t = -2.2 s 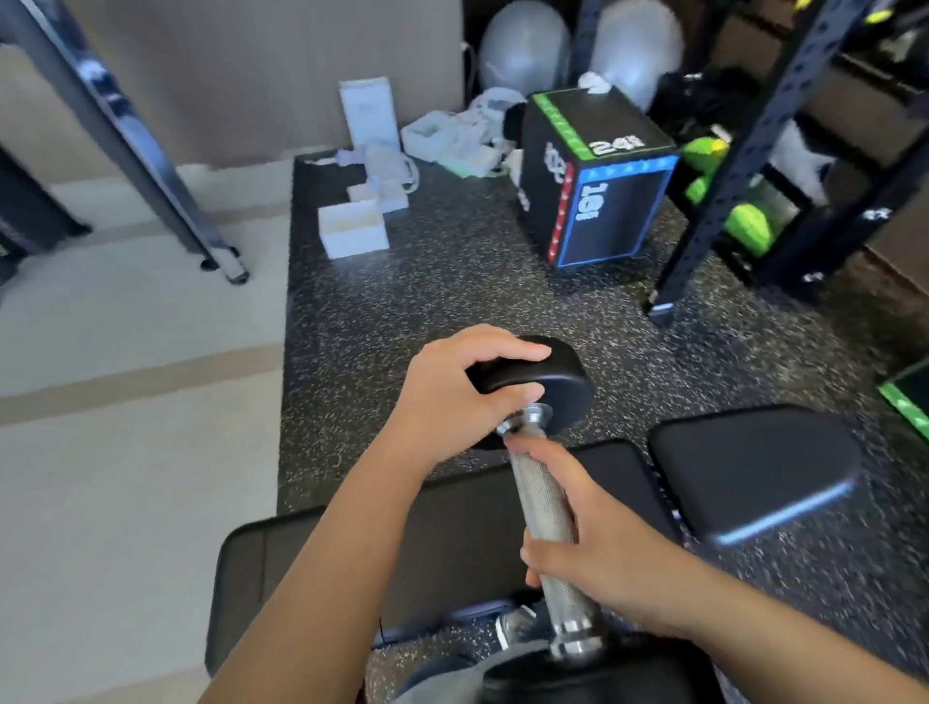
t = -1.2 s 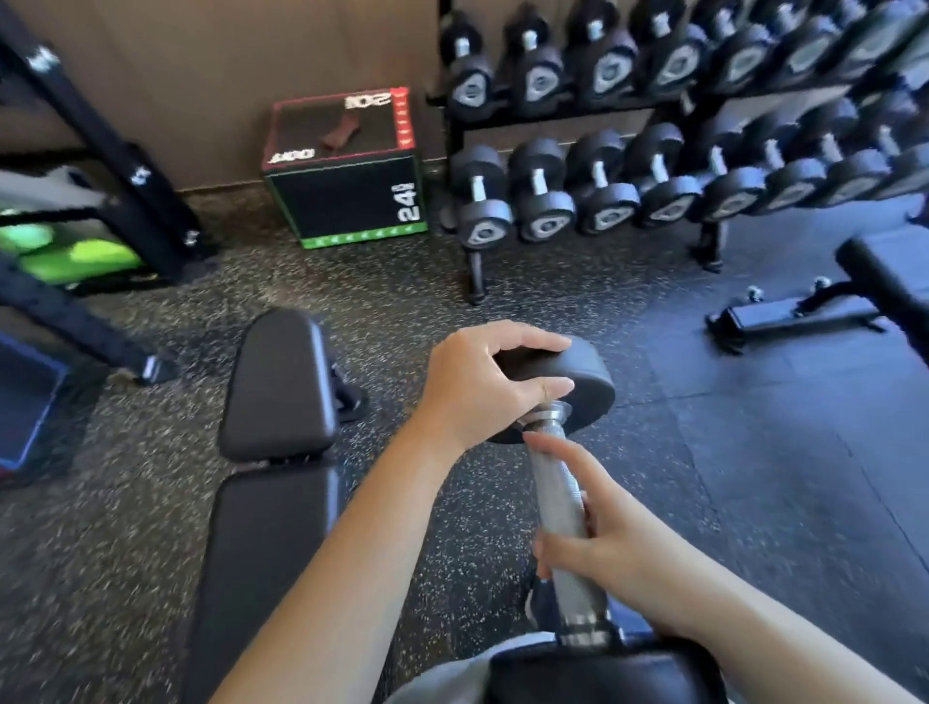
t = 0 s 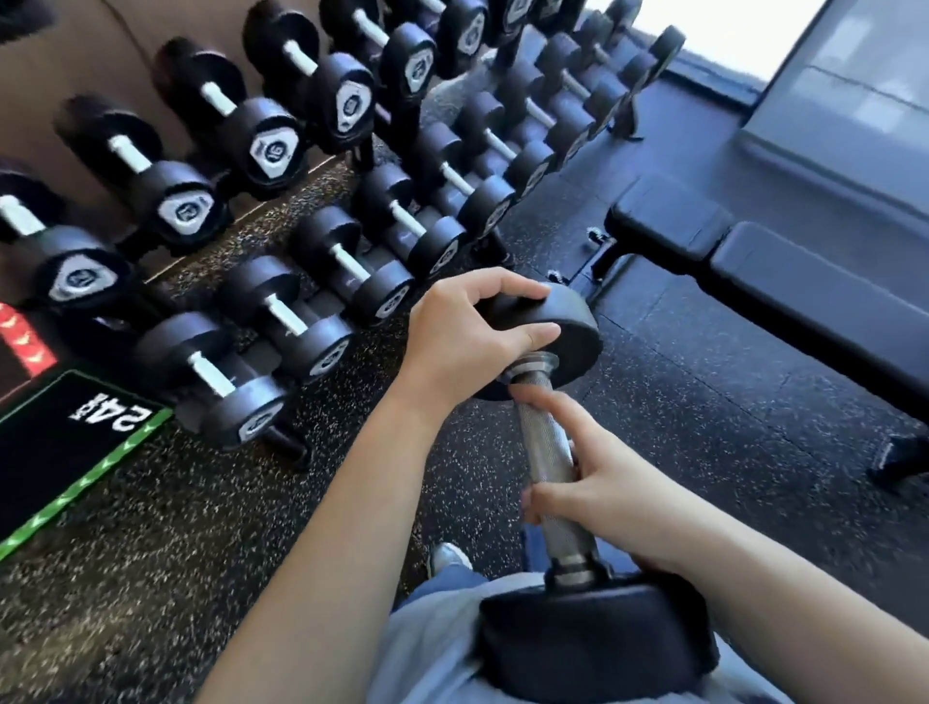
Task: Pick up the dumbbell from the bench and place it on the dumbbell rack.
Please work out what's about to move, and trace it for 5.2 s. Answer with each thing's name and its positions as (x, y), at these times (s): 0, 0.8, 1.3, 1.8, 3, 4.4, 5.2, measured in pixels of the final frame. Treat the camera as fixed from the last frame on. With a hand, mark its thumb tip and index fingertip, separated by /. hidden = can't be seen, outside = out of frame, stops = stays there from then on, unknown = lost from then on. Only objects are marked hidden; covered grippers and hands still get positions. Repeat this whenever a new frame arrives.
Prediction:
black 4 kg dumbbell with steel handle: (552, 476) (662, 111) (635, 31) outside outside outside outside
left hand: (563, 327)/(554, 294) (690, 38)/(696, 12) outside outside outside outside outside
right hand: (523, 496)/(498, 388) (635, 139)/(643, 60) (617, 55)/outside outside outside outside outside

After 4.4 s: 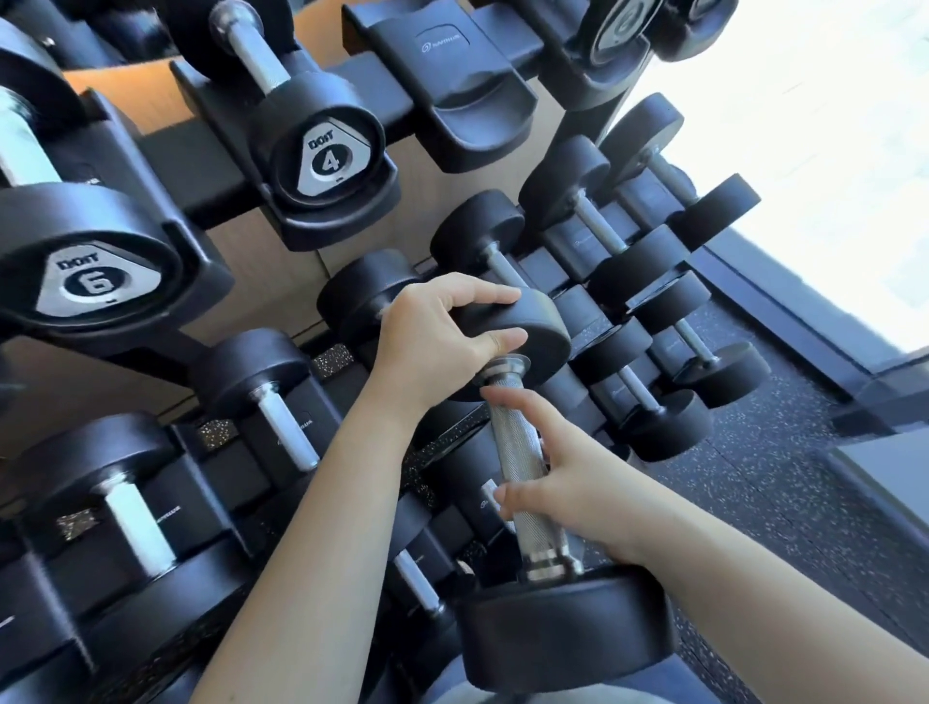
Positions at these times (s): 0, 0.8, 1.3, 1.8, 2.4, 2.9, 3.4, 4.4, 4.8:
black 4 kg dumbbell with steel handle: (525, 467) (614, 190) (541, 68) (473, 13) (446, 24) outside outside outside outside
left hand: (526, 331)/(519, 293) (585, 81)/(573, 45) outside outside outside (479, 0)/outside (496, 52)/(474, 9) (478, 79)/(463, 33) (488, 65)/(477, 14)
right hand: (497, 490)/(467, 387) (594, 227)/(556, 154) (528, 95)/(491, 27) (463, 32)/outside (435, 38)/outside (461, 14)/outside (512, 31)/outside (512, 49)/outside (516, 69)/outside

